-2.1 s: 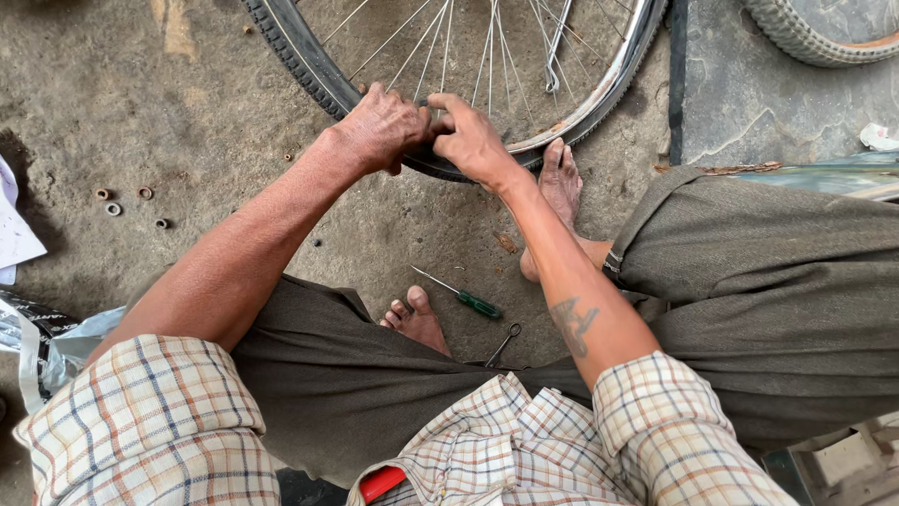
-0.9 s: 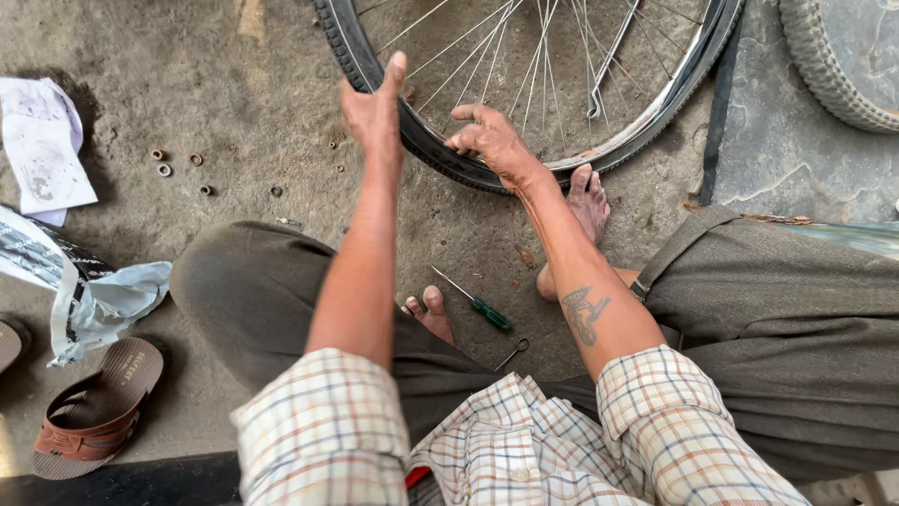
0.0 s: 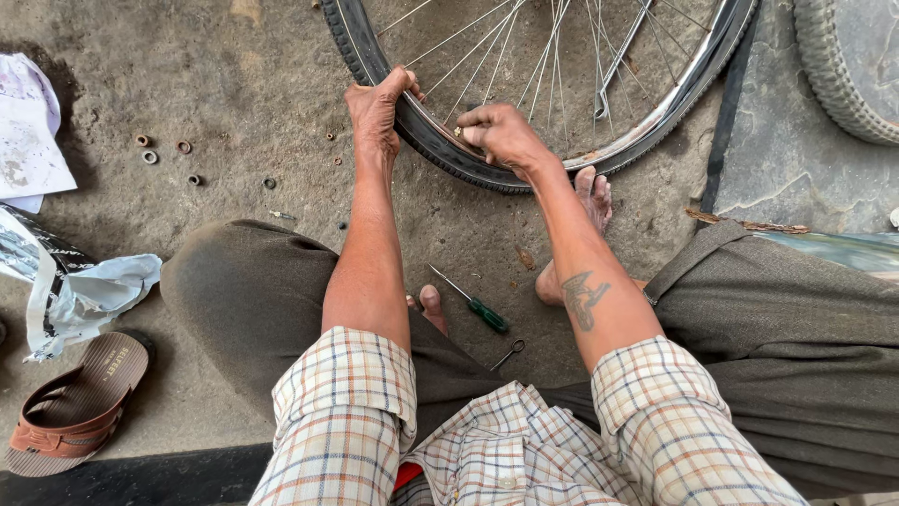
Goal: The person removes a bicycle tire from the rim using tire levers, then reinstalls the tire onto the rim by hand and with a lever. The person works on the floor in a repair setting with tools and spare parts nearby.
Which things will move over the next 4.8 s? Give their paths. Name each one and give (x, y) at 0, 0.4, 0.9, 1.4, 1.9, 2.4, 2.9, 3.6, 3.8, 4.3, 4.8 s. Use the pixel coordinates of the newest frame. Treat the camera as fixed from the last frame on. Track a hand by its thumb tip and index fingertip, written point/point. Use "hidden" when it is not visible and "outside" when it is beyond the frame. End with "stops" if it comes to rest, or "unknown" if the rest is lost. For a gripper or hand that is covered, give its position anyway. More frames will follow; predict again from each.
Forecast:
spoked bicycle wheel with black tire: (541, 42) (544, 44) (545, 41) (545, 39) (550, 35) (549, 39) (554, 8) (548, 42) (546, 43) (545, 37) (536, 45)
dark gray rubber inner tube: hidden hidden hidden hidden hidden hidden outside (735, 19) (734, 30) stops
left hand: (407, 73)/(407, 72) (404, 62)/(406, 64) (407, 64)/(409, 66) (407, 64)/(408, 65) (406, 61)/(406, 62) (410, 57)/(409, 62) outside/(322, 11) (376, 18)/(386, 17) (407, 81)/(411, 65) (405, 60)/(408, 73) (413, 80)/(417, 82)
right hand: (458, 133)/(453, 123) (450, 118)/(458, 128) (457, 120)/(453, 118) (428, 169)/(458, 107) (443, 165)/(461, 113) (410, 119)/(427, 124) (410, 119)/(430, 127) (449, 107)/(439, 103) (473, 142)/(476, 136) (465, 174)/(474, 147) (459, 182)/(481, 118)

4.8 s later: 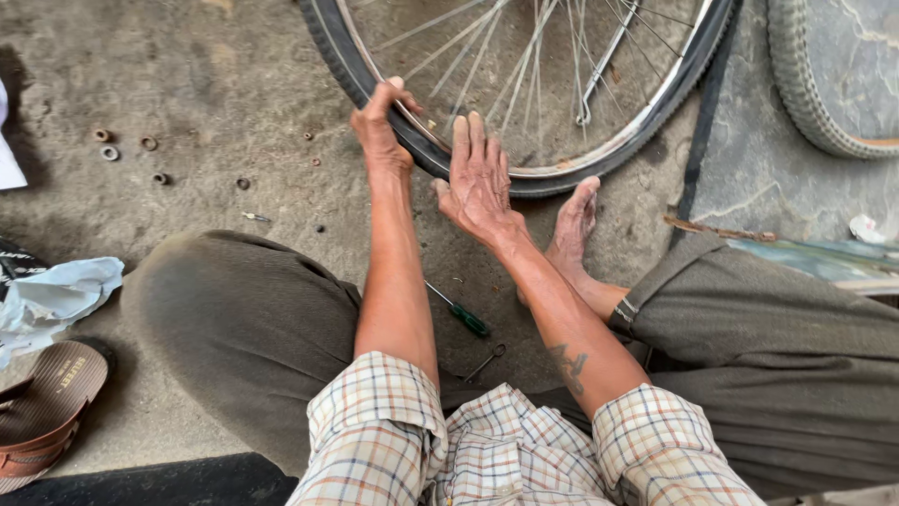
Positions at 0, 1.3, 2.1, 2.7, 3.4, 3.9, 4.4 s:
spoked bicycle wheel with black tire: (520, 48) (527, 1) (514, 0) outside (508, 29) (478, 26) (468, 29)
dark gray rubber inner tube: (707, 39) (720, 15) outside (340, 27) (405, 34) (342, 58) (343, 43)
left hand: (394, 79)/(398, 80) (378, 61)/(381, 69) outside (332, 103)/(322, 119) outside (448, 172)/(459, 145) (429, 168)/(437, 153)
right hand: (441, 184)/(464, 120) (413, 154)/(434, 85) (539, 169)/(515, 135) (525, 134)/(539, 114) (532, 159)/(532, 150) (520, 167)/(517, 158) (498, 175)/(505, 164)

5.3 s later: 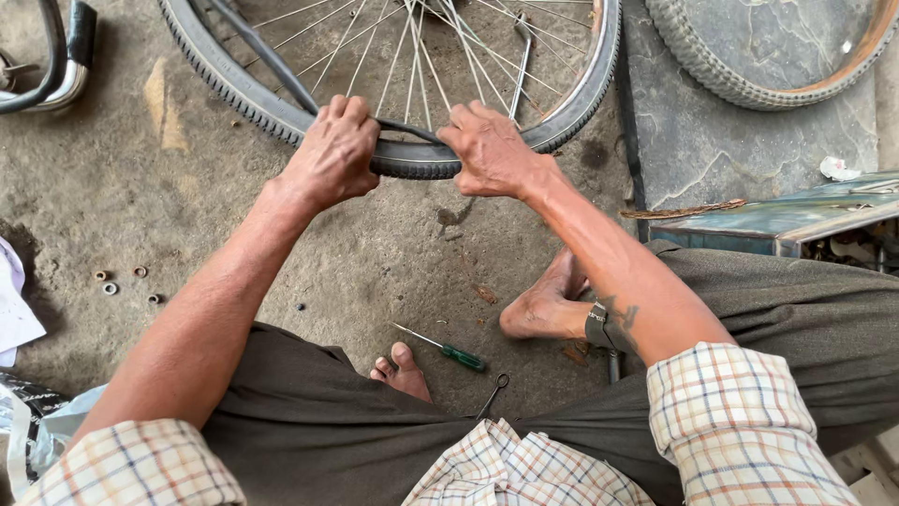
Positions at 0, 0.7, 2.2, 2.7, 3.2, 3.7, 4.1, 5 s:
spoked bicycle wheel with black tire: (396, 39) (399, 38) (378, 50) (377, 49) (377, 69) (385, 84) (397, 95) (422, 75)
dark gray rubber inner tube: (278, 67) (290, 69) (218, 71) (214, 80) (224, 96) (247, 109) (261, 120) (274, 118)
left hand: (363, 168)/(365, 135) (395, 192)/(397, 145) (384, 204)/(391, 180) (377, 215)/(384, 200) (389, 217)/(385, 202) (416, 193)/(414, 188) (417, 199)/(416, 174) (364, 170)/(334, 187)
right hand: (471, 165)/(452, 142) (484, 177)/(467, 155) (422, 200)/(421, 183) (414, 208)/(414, 200) (421, 204)/(405, 187) (424, 178)/(425, 155) (431, 203)/(427, 195) (482, 191)/(482, 184)

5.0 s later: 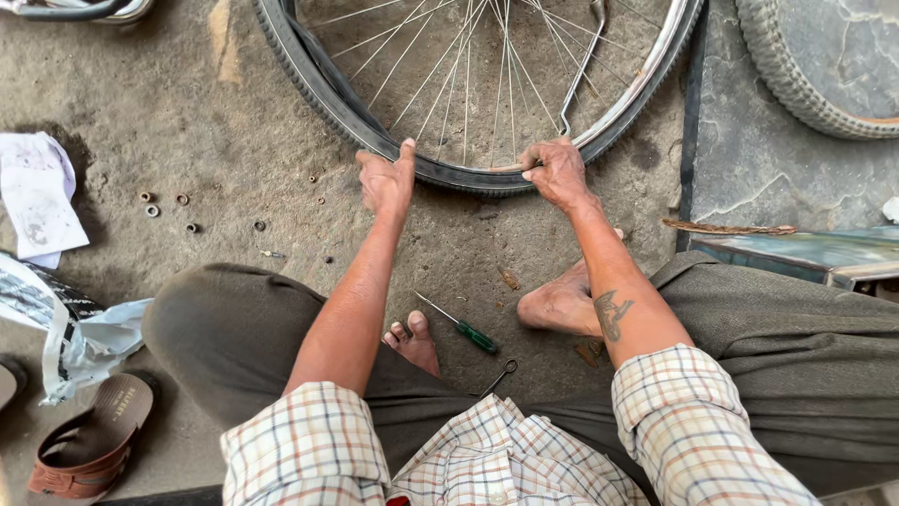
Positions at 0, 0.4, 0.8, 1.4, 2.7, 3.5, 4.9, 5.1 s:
spoked bicycle wheel with black tire: (480, 45) (500, 47) (507, 27) (508, 1) (488, 36) (472, 33) (463, 30) (459, 27)
dark gray rubber inner tube: (326, 67) hidden hidden hidden (406, 87) (365, 64) (347, 55) (335, 42)
left hand: (406, 135)/(374, 148) (372, 77)/(307, 103) (360, 59)/(353, 73) outside/(312, 34) (353, 28)/(355, 1) (395, 154)/(402, 137) (418, 165)/(426, 141) (414, 168)/(424, 142)
right hand: (520, 174)/(521, 167) (416, 163)/(416, 143) (377, 128)/(377, 113) (399, 148)/(400, 130) (485, 175)/(484, 157) (475, 174)/(476, 164) (486, 191)/(496, 160) (492, 196)/(487, 160)

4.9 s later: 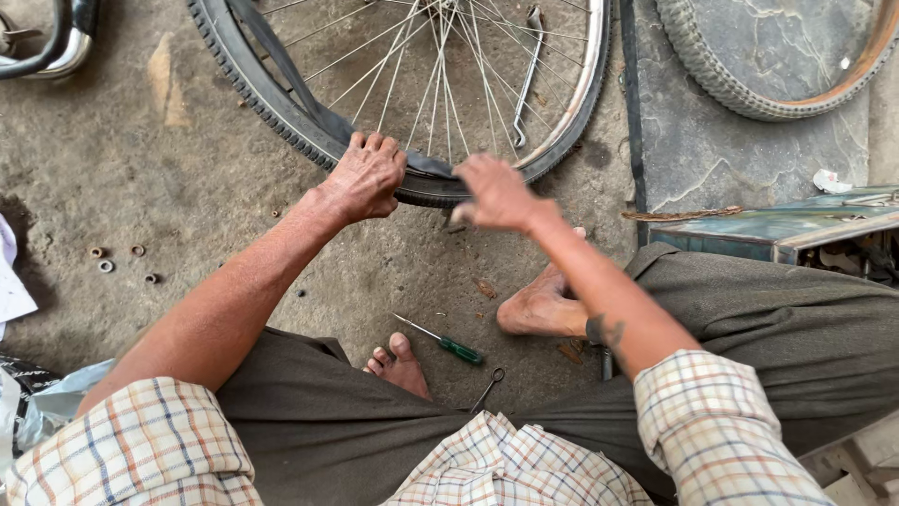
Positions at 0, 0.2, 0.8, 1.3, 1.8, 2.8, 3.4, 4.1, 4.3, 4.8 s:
spoked bicycle wheel with black tire: (410, 53) (407, 51) (407, 52) (400, 35) (417, 72) outside (417, 6) (402, 4) stops
dark gray rubber inner tube: (298, 87) (283, 76) (287, 70) (238, 69) (265, 82) (233, 12) outside (216, 7) (215, 11) (211, 2)
left hand: (382, 189)/(387, 164) (379, 192)/(385, 165) (396, 200)/(393, 163) (387, 217)/(385, 178) (377, 205)/(386, 185) (373, 200)/(381, 185) (389, 209)/(400, 189) (403, 204)/(410, 191) (406, 203)/(412, 194) (417, 201)/(404, 193)
right hand: (452, 207)/(459, 175) (459, 210)/(450, 177) (478, 200)/(469, 179) (458, 204)/(449, 186) (434, 209)/(425, 191) (420, 216)/(415, 194) (416, 196)/(412, 187) (429, 202)/(435, 192) (435, 200)/(446, 197) (419, 201)/(418, 196)

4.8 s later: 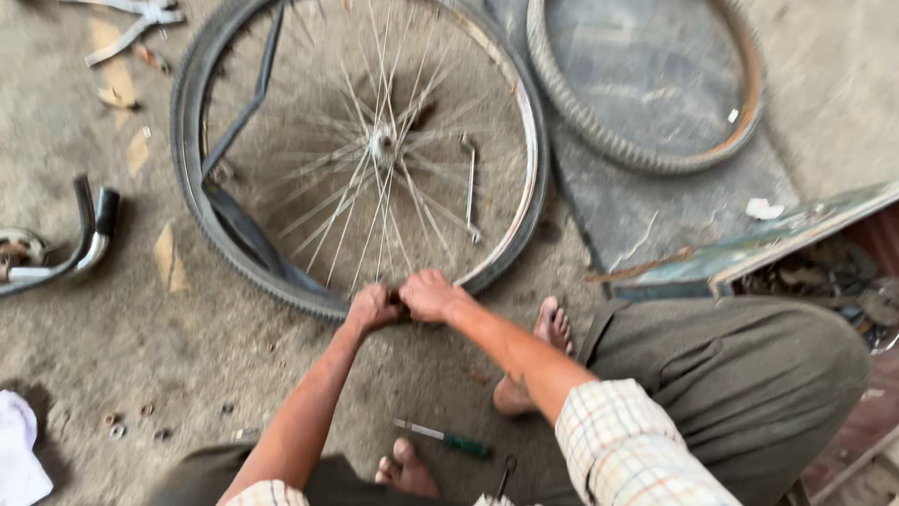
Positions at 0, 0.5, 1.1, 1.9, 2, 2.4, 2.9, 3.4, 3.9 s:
spoked bicycle wheel with black tire: (365, 149) (358, 158) (360, 160) (385, 196) (393, 195) (406, 185) (413, 182) (420, 173) (423, 162)
dark gray rubber inner tube: (208, 183) (209, 194) (211, 195) (253, 231) (249, 223) (240, 205) hidden hidden hidden
left hand: (407, 306)/(395, 300) (407, 316)/(401, 303) (406, 319)/(403, 305) (365, 294)/(367, 291) (324, 274)/(308, 270) (334, 257)/(285, 300) (319, 264)/(322, 274) (310, 256)/(274, 277) (289, 230)/(284, 265)
right hand: (409, 306)/(407, 301) (436, 308)/(430, 294) (428, 300)/(429, 298) (445, 298)/(442, 290) (441, 301)/(436, 294) (371, 309)/(365, 293) (357, 318)/(370, 306) (348, 312)/(338, 303) (338, 310)/(318, 301)

